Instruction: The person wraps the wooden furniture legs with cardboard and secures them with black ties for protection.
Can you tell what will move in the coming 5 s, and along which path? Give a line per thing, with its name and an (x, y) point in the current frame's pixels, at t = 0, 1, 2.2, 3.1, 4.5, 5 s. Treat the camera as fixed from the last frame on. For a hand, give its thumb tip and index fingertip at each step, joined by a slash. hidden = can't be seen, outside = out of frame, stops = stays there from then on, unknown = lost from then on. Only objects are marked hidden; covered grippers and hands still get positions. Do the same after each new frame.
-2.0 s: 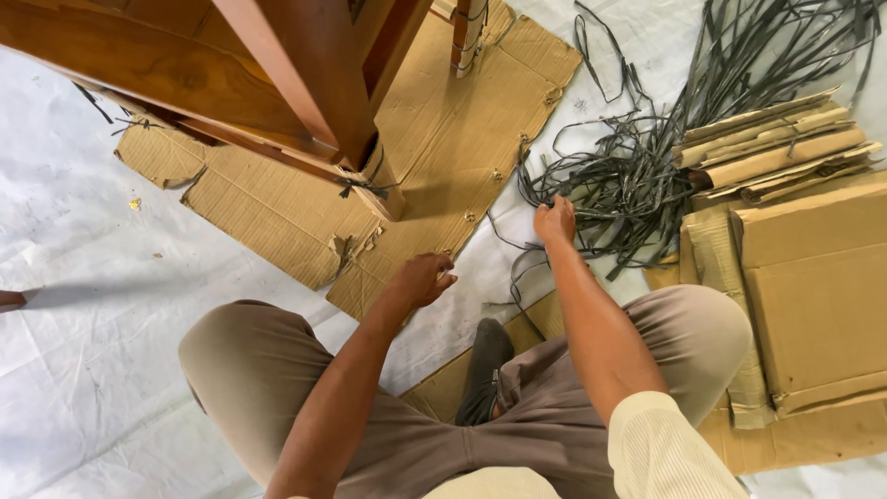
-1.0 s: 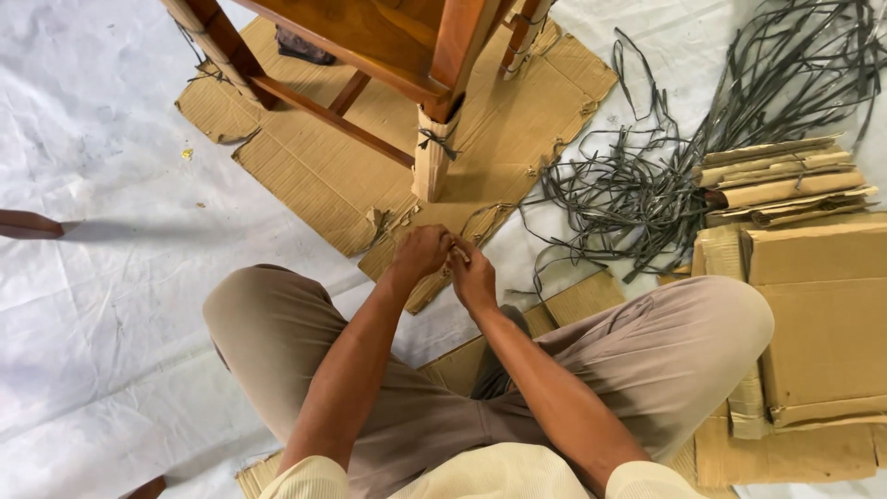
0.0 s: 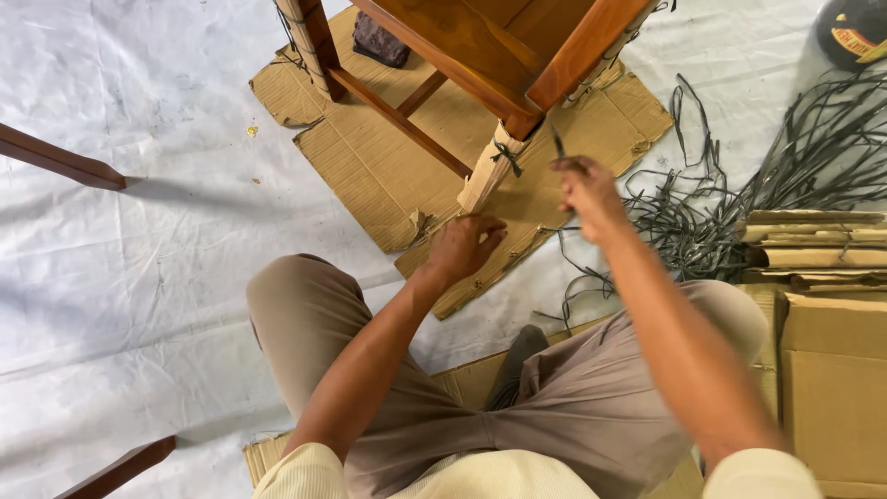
black tie strip: (557, 146) hidden (479, 157) (486, 188) (488, 212) (490, 207)
left hand: (503, 234)/(504, 230) (490, 149)/(500, 137) (470, 158)/(467, 159) (477, 196)/(480, 205) (486, 201)/(487, 211) (488, 201)/(492, 211)
right hand: (562, 170)/(554, 170) (522, 148)/(518, 141) (533, 159)/(526, 160) (538, 202)/(536, 204) (499, 229)/(502, 229) (491, 236)/(492, 234)

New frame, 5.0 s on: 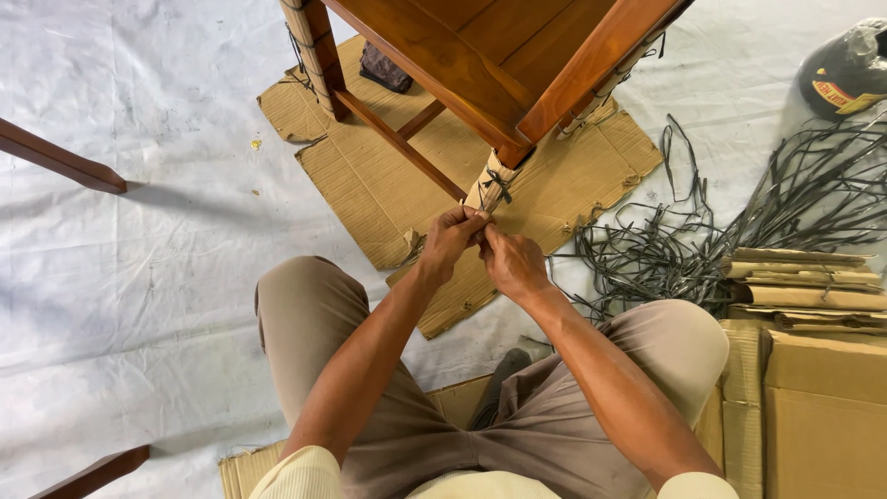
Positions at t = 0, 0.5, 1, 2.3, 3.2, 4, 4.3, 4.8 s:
black tie strip: (484, 218) (482, 206) (486, 200) (485, 198) (487, 200) (492, 197) stops
left hand: (483, 212)/(486, 222) (485, 217)/(486, 224) (478, 222)/(482, 220) (469, 194)/(483, 201) (476, 212)/(484, 195) (470, 209)/(469, 206) (461, 204)/(462, 200) (461, 203)/(470, 197)
right hand: (484, 245)/(485, 243) (485, 211)/(490, 206) (486, 206)/(492, 204) (494, 211)/(494, 206) (493, 209)/(495, 205) (515, 200)/(521, 197) stops

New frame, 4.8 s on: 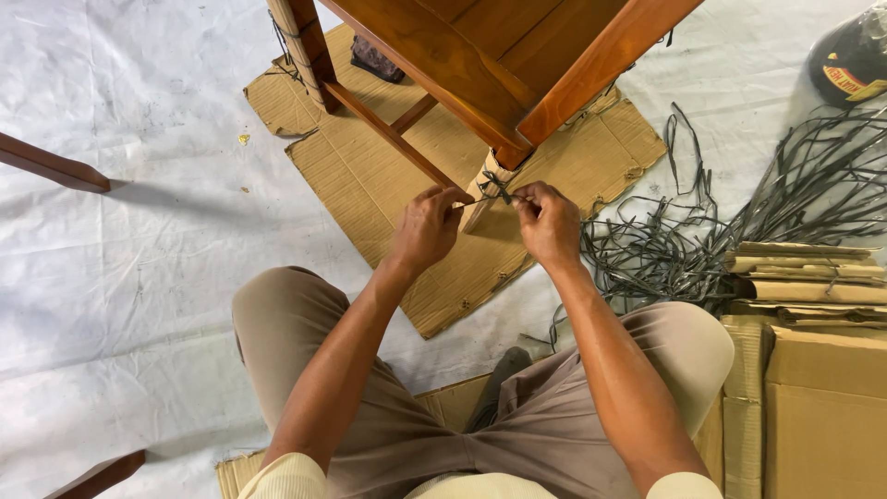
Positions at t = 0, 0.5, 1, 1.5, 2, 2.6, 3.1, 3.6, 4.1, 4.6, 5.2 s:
left hand: (457, 209)/(467, 202) (464, 219)/(480, 205) (450, 205)/(468, 197) (469, 224)/(473, 220) (478, 216)/(476, 211) (478, 201)/(477, 202) (476, 202)/(477, 204) (479, 204)/(479, 204) (474, 203)/(472, 202) (471, 211)/(468, 193) (476, 204)/(477, 195)
right hand: (517, 200)/(520, 197) (509, 215)/(506, 213) (510, 207)/(510, 196) (493, 214)/(486, 205) (489, 208)/(486, 198) (493, 211)/(490, 205) (495, 205)/(501, 205) (492, 208)/(492, 203) stops

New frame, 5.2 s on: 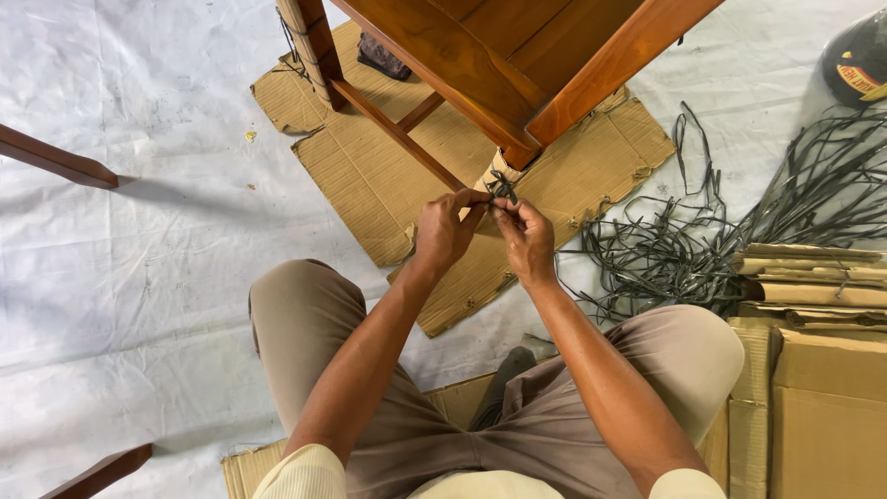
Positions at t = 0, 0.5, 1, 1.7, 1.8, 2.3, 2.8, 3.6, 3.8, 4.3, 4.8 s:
black tie strip: hidden hidden hidden hidden hidden hidden (554, 238) (554, 238) (554, 238) (543, 243) (529, 277)
left hand: (485, 205)/(485, 195) (482, 206)/(483, 199) (484, 206)/(483, 199) (482, 212)/(482, 169) (483, 213)/(482, 169) (485, 220)/(479, 179) (509, 277)/(505, 265) (520, 293)/(518, 280) (519, 294)/(517, 279) (509, 285)/(512, 270) (509, 251)/(509, 236)
right hand: (496, 210)/(493, 204) (499, 215)/(501, 211) (515, 210)/(522, 213) (530, 202)/(528, 206) (534, 196)/(532, 201) (536, 210)/(532, 212) (552, 256)/(557, 253) (573, 261)/(592, 239) (570, 246)/(593, 224) (570, 237)/(575, 229) (526, 240)/(525, 247)

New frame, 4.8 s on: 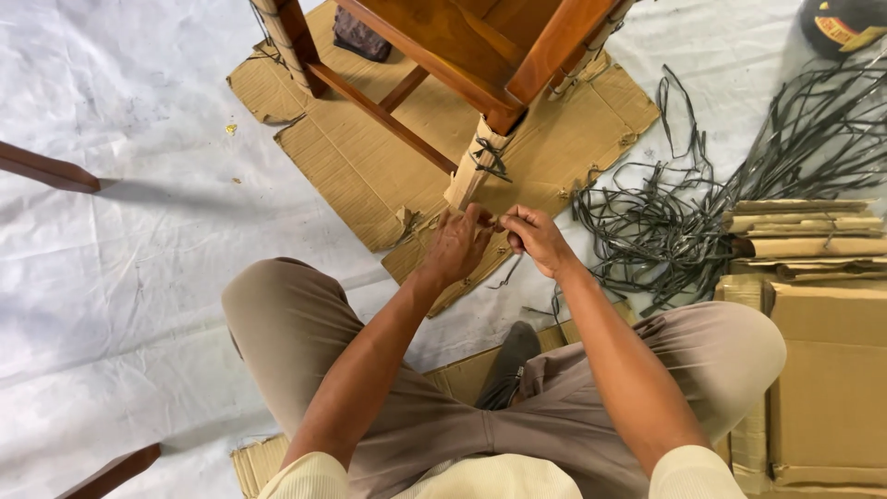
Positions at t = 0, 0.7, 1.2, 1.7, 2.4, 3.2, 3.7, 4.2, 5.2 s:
black tie strip: (513, 258) (492, 210) (439, 153) (461, 155) (450, 174) (450, 219) (454, 203) (455, 214) (450, 205)
left hand: (487, 231)/(486, 216) (453, 214)/(450, 210) (425, 142)/(426, 137) (440, 147)/(446, 146) (433, 182)/(441, 172) (445, 198)/(439, 195) (453, 201)/(453, 212) (457, 207)/(458, 210) (450, 209)/(447, 209)
right hand: (505, 219)/(504, 227) (514, 214)/(525, 215) (525, 126)/(536, 128) (474, 148)/(476, 143) (490, 163)/(489, 164) (464, 205)/(468, 208) (443, 232)/(442, 231) (455, 196)/(461, 193) (450, 206)/(449, 197)

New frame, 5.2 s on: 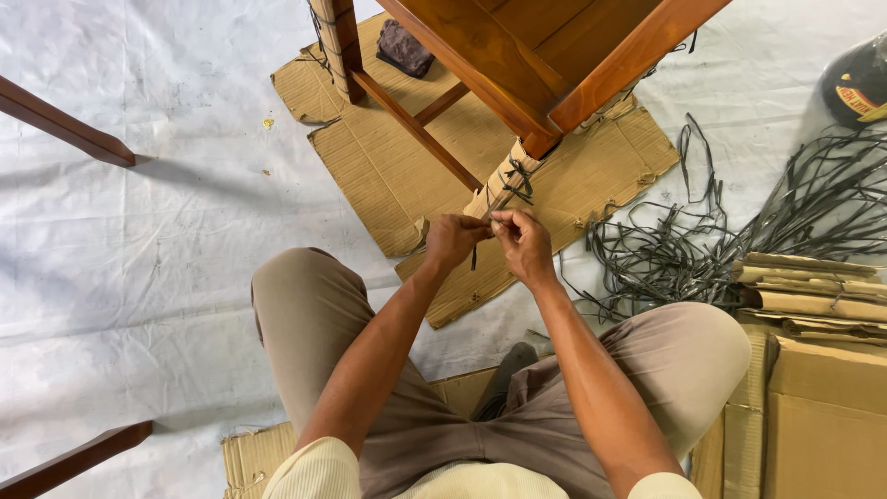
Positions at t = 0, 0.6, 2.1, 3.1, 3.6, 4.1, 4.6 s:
black tie strip: (484, 222) (487, 210) (489, 199) (499, 202) (502, 200) (495, 203) (492, 204)
left hand: (489, 226)/(485, 226) (483, 241)/(484, 234) (484, 223)/(496, 210) (472, 208)/(465, 216) (472, 207)/(467, 213) (487, 227)/(481, 231) (491, 222)/(490, 221)
right hand: (493, 223)/(493, 215) (495, 222)/(491, 214) (490, 214)/(494, 220) (524, 204)/(534, 202) (529, 205)/(534, 202) (510, 215)/(505, 207) (495, 212)/(492, 203)

